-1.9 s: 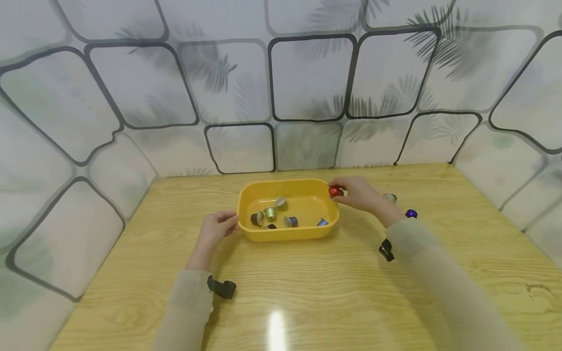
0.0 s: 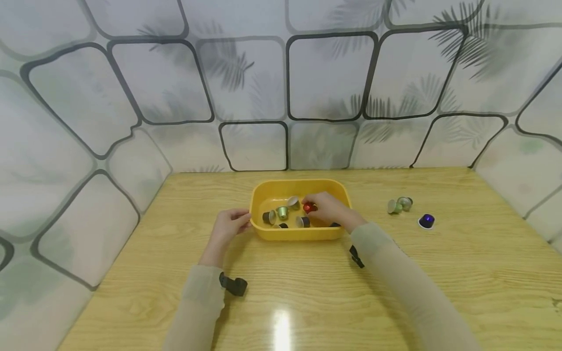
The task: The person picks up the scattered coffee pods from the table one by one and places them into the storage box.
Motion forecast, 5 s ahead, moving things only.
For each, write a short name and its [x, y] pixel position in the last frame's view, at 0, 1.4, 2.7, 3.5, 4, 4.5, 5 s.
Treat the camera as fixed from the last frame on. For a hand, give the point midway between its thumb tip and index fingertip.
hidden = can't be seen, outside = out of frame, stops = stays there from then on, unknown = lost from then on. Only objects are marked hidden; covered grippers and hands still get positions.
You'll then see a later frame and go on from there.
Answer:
right hand: [304, 210] [305, 208] [341, 200] [371, 202] [401, 206] [419, 210] [423, 214]

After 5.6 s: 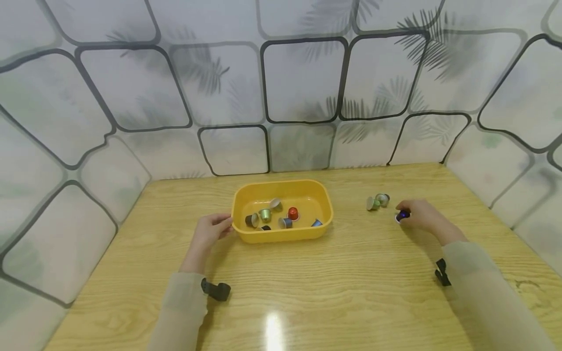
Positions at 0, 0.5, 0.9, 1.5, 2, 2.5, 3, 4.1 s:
dark blue coffee pod: [403, 215] [402, 217] [401, 214] [372, 205] [343, 198] [326, 197] [314, 199] [307, 210]
right hand: [397, 214] [398, 218] [397, 214] [368, 205] [339, 199] [322, 198] [310, 201] [303, 211]

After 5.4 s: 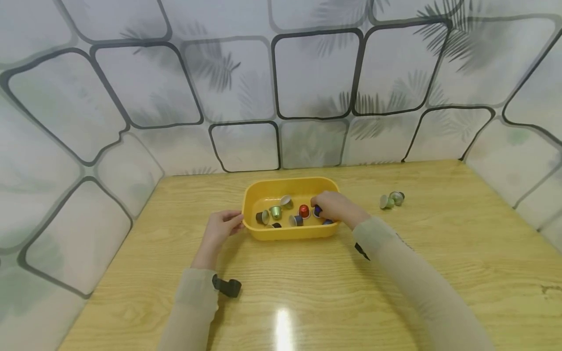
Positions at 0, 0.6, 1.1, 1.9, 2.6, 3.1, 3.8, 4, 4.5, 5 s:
right hand: [315, 212] [314, 213] [312, 207] [317, 204] [349, 198] [375, 199] [384, 200] [384, 201] [379, 204] [379, 208]

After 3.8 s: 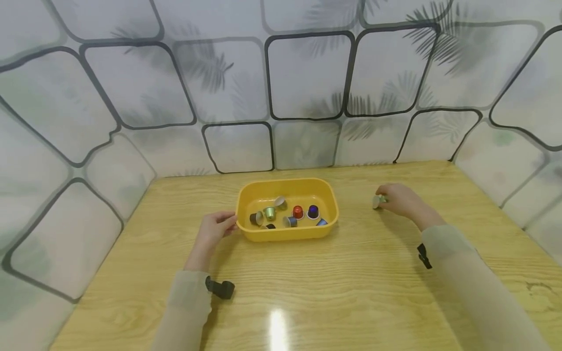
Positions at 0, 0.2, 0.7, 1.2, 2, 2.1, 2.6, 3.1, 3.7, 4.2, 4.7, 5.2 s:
pale green coffee pod: [378, 202] [378, 202] [374, 205] [375, 207] [374, 206] [373, 203] [360, 198] [339, 194] [320, 188] [311, 191] [311, 196] [309, 201]
right hand: [376, 200] [376, 201] [372, 204] [372, 208] [370, 205] [368, 203] [355, 200] [333, 196] [315, 191] [305, 193] [306, 196] [307, 201]

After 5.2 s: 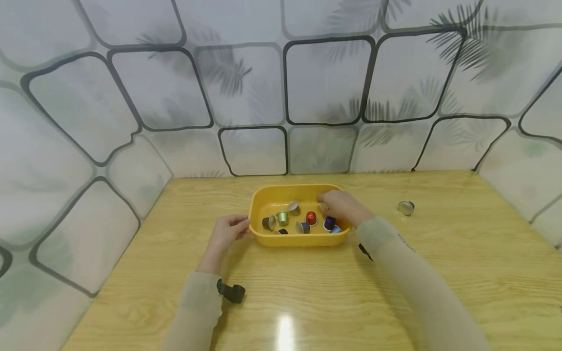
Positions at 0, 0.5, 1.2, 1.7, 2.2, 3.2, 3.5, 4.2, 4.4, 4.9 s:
right hand: [320, 207] [322, 210] [324, 213] [322, 212] [322, 205] [372, 199] [392, 201] [401, 205] [401, 207] [405, 212]

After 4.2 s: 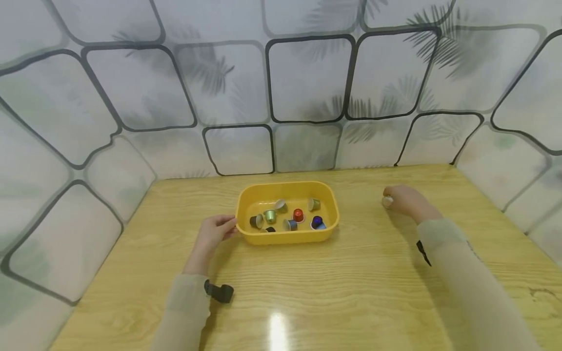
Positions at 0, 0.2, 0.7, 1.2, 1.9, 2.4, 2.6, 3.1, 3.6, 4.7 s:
black coffee pod with silver lid: [387, 202] [388, 203] [391, 205] [389, 201] [358, 196] [334, 194] [328, 196] [314, 206] [305, 215] [305, 219]
right hand: [384, 199] [385, 201] [388, 206] [386, 200] [355, 196] [329, 196] [325, 199] [310, 208] [303, 217] [305, 220]

